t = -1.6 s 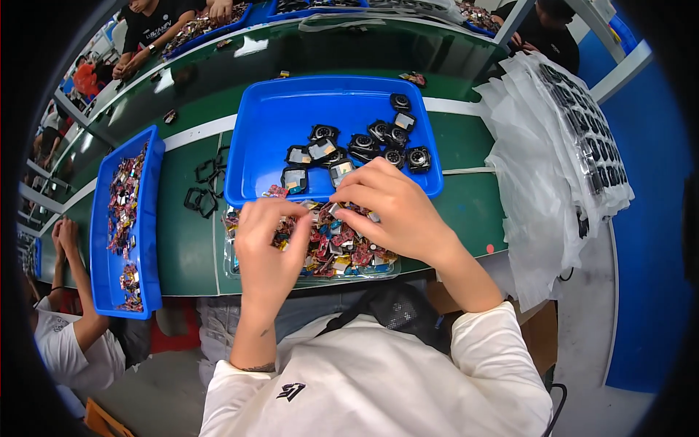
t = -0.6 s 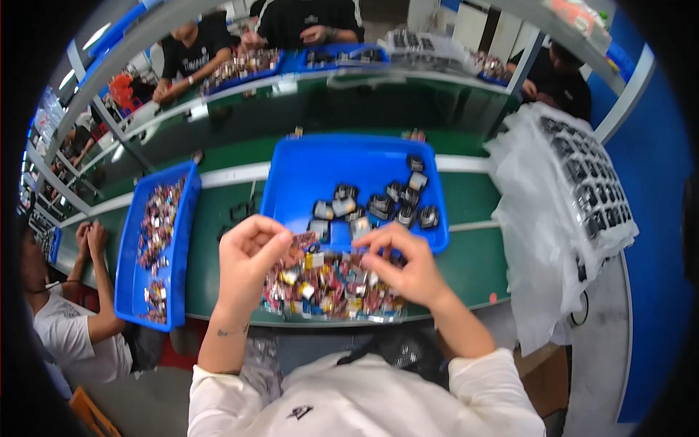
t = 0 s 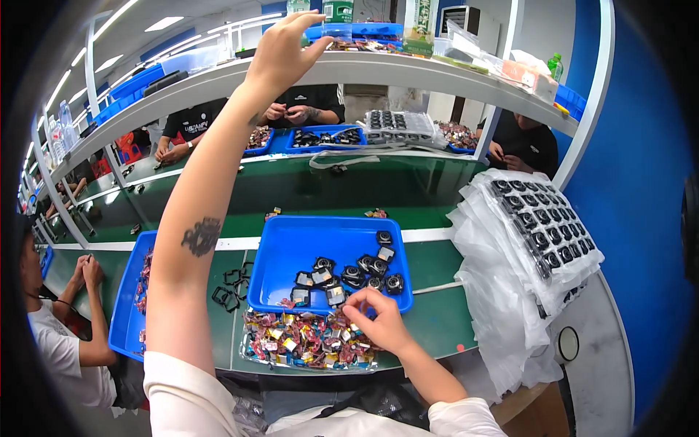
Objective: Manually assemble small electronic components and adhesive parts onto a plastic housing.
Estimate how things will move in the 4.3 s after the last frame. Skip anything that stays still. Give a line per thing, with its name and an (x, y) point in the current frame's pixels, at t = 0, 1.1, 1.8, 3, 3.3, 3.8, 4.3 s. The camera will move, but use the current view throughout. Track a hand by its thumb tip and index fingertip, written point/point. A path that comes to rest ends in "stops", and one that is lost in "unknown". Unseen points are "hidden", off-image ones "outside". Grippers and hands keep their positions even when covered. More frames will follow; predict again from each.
red circuit board with wired battery: hidden (315, 325) (313, 321) (294, 353) (293, 356) (303, 359) (286, 345)
left hand: (319, 32)/(324, 19) (318, 324)/(318, 323) (313, 314)/(307, 313) (314, 357)/(314, 354) (313, 360)/(313, 356) (323, 365)/(322, 362) (303, 351)/(303, 348)
right hand: (347, 310)/(349, 306) (332, 330)/(330, 323) (324, 331)/(326, 313) (332, 347)/(333, 355) (331, 351)/(328, 348) (327, 353)/(328, 360) (351, 296)/(354, 285)

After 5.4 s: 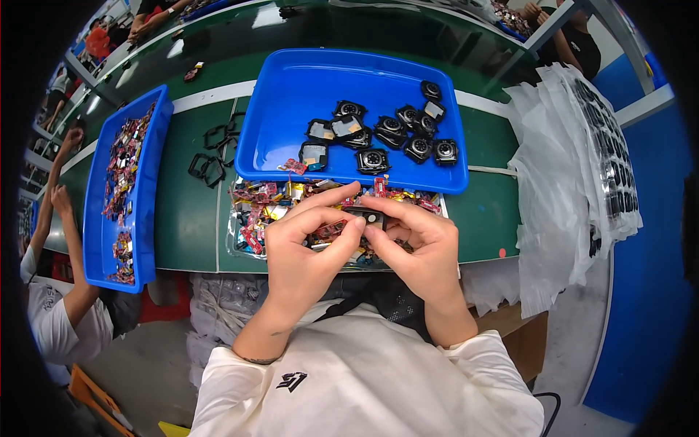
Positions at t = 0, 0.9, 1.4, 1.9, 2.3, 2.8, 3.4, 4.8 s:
black plastic housing: (366, 216) (372, 219) (370, 228) (376, 239) (467, 67) (455, 68) stops
red circuit board with wired battery: (328, 231) (326, 241) (358, 242) (370, 245) (461, 66) (452, 65) stops
red circuit board with wired battery: hidden hidden hidden hidden hidden hidden (368, 201) (355, 218)
left hand: (357, 223)/(356, 214) (345, 232)/(344, 221) (349, 245)/(349, 234) (359, 254)/(346, 238) (308, 229)/(302, 241) (319, 189)/(319, 163) (368, 207)/(359, 168) (349, 232)/(348, 218)
right hand: (371, 230)/(367, 198) (376, 218)/(379, 198) (372, 232)/(378, 223) (381, 237)/(375, 217) (471, 62)/(471, 63) (442, 88)/(437, 85) (386, 197)/(380, 184) (372, 224)/(367, 211)

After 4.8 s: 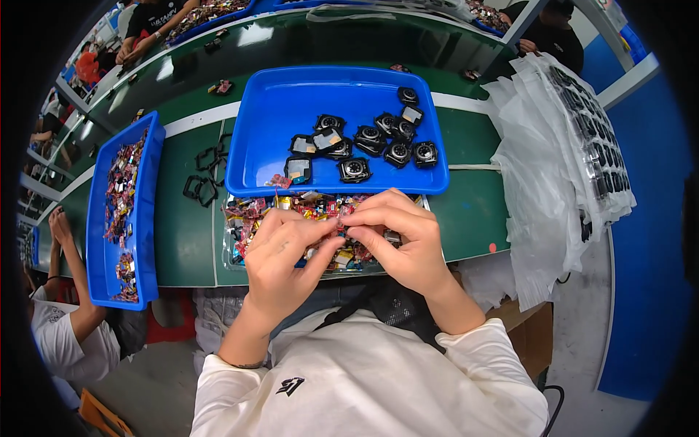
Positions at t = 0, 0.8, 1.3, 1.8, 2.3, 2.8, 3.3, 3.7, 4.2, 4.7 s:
black plastic housing: (425, 154) (425, 154) (425, 154) (392, 192) (343, 225) (340, 225) (350, 228) (355, 232) (353, 242) (345, 262)
red circuit board with wired battery: (339, 225) (321, 260) (303, 264) (313, 253) (309, 247) (307, 248) (316, 251) (344, 242) (336, 243) (341, 264)
left hand: (335, 239)/(331, 225) (340, 251)/(341, 247) (318, 251)/(320, 252) (345, 244)/(346, 240) (337, 229)/(338, 226) (337, 230)/(335, 228) (333, 242)/(329, 228) (336, 252)/(333, 241) (342, 252)/(326, 239) (336, 272)/(330, 262)
right hand: (356, 229)/(349, 218) (357, 241)/(365, 230) (434, 162)/(424, 133) (393, 191)/(393, 164) (354, 225)/(350, 198) (348, 232)/(346, 210) (359, 225)/(363, 204) (358, 232)/(362, 219) (356, 248)/(368, 234) (362, 281)/(352, 272)

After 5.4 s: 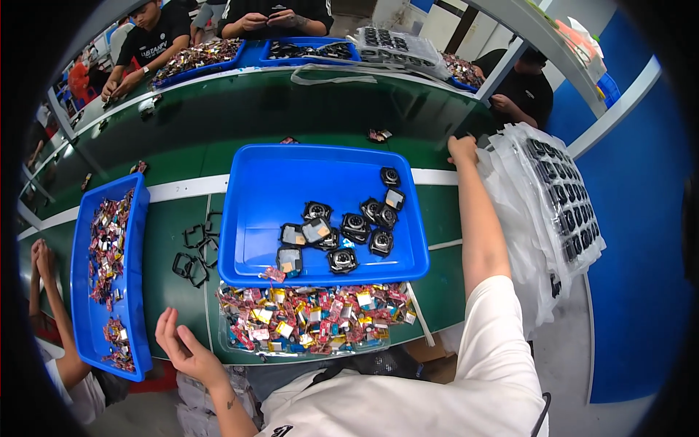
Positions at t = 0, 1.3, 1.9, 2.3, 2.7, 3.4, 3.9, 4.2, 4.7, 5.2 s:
black plastic housing: (463, 138) (459, 183) stops
red circuit board with wired battery: hidden hidden (305, 309) (330, 334) (330, 326) (323, 346) (324, 345) (305, 343) (296, 338) (294, 333)
left hand: (176, 327)/(172, 312) (231, 297)/(227, 283) (300, 310)/(292, 304) (323, 348)/(314, 341) (330, 339)/(324, 321) (332, 343)/(330, 341) (337, 341)/(336, 338) (321, 338)/(321, 336) (313, 334)/(315, 332) (318, 333)/(317, 328)
right hand: (453, 137)/(465, 143) (381, 176)/(379, 174) (339, 321)/(336, 300) (348, 332)/(349, 326) (356, 328)/(353, 320) (358, 345)/(351, 336) (358, 343)/(362, 336) (370, 311)/(370, 307) (356, 278)/(344, 252) (354, 263)/(342, 251)

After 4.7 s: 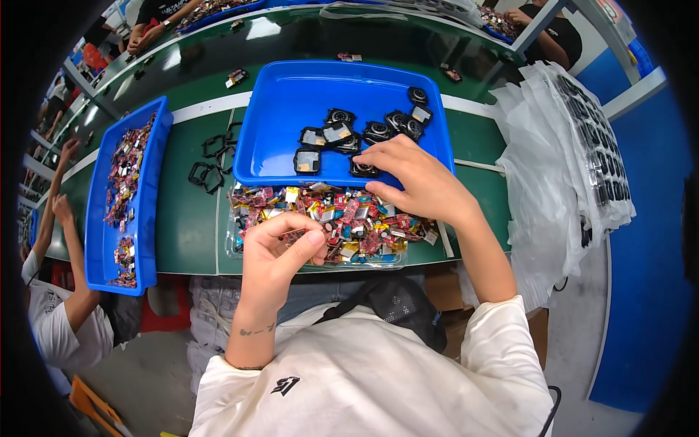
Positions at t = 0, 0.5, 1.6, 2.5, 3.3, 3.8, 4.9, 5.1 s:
black plastic housing: (364, 166) (374, 165) (348, 213) (352, 212) (368, 221) (359, 222) (404, 66) (473, 66)
red circuit board with wired battery: (300, 237) (300, 238) (317, 228) (327, 233) (360, 234) (355, 220) (394, 60) (468, 61)
left hand: (319, 233)/(322, 233) (325, 233)/(324, 229) (332, 218)/(329, 212) (338, 224)/(331, 219) (339, 245)/(334, 239) (335, 237)/(319, 211) (282, 217)/(283, 186) (269, 212)/(271, 187)
right hand: (374, 189)/(363, 160) (372, 170)/(360, 157) (350, 215)/(343, 190) (353, 218)/(349, 202) (358, 222)/(364, 205) (361, 238)/(366, 218) (414, 91)/(411, 81) (469, 68)/(473, 66)

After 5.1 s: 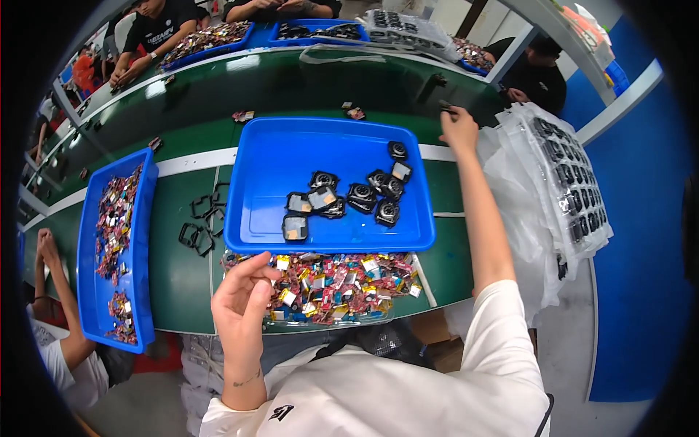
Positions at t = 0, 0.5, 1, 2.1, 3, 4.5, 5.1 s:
black plastic housing: (450, 111) (456, 124) (442, 157) stops
black plastic housing: (388, 212) (388, 212) (388, 212) (388, 212) (388, 212) (387, 211) (351, 278)
red circuit board with wired battery: (446, 107) (454, 121) (441, 156) stops
red circuit board with wired battery: hidden hidden (301, 261) (323, 298) (331, 313) (325, 326) (316, 296)
left hand: (266, 282)/(264, 256) (295, 261)/(296, 240) (299, 262)/(292, 246) (317, 303)/(313, 302) (344, 315)/(340, 307) (344, 327)/(343, 324) (341, 289)/(341, 282)
right hand: (446, 112)/(449, 108) (451, 123)/(453, 123) (349, 279)/(342, 251) (350, 305)/(345, 294) (362, 301)/(358, 294) (395, 219)/(389, 197) (357, 274)/(354, 254)

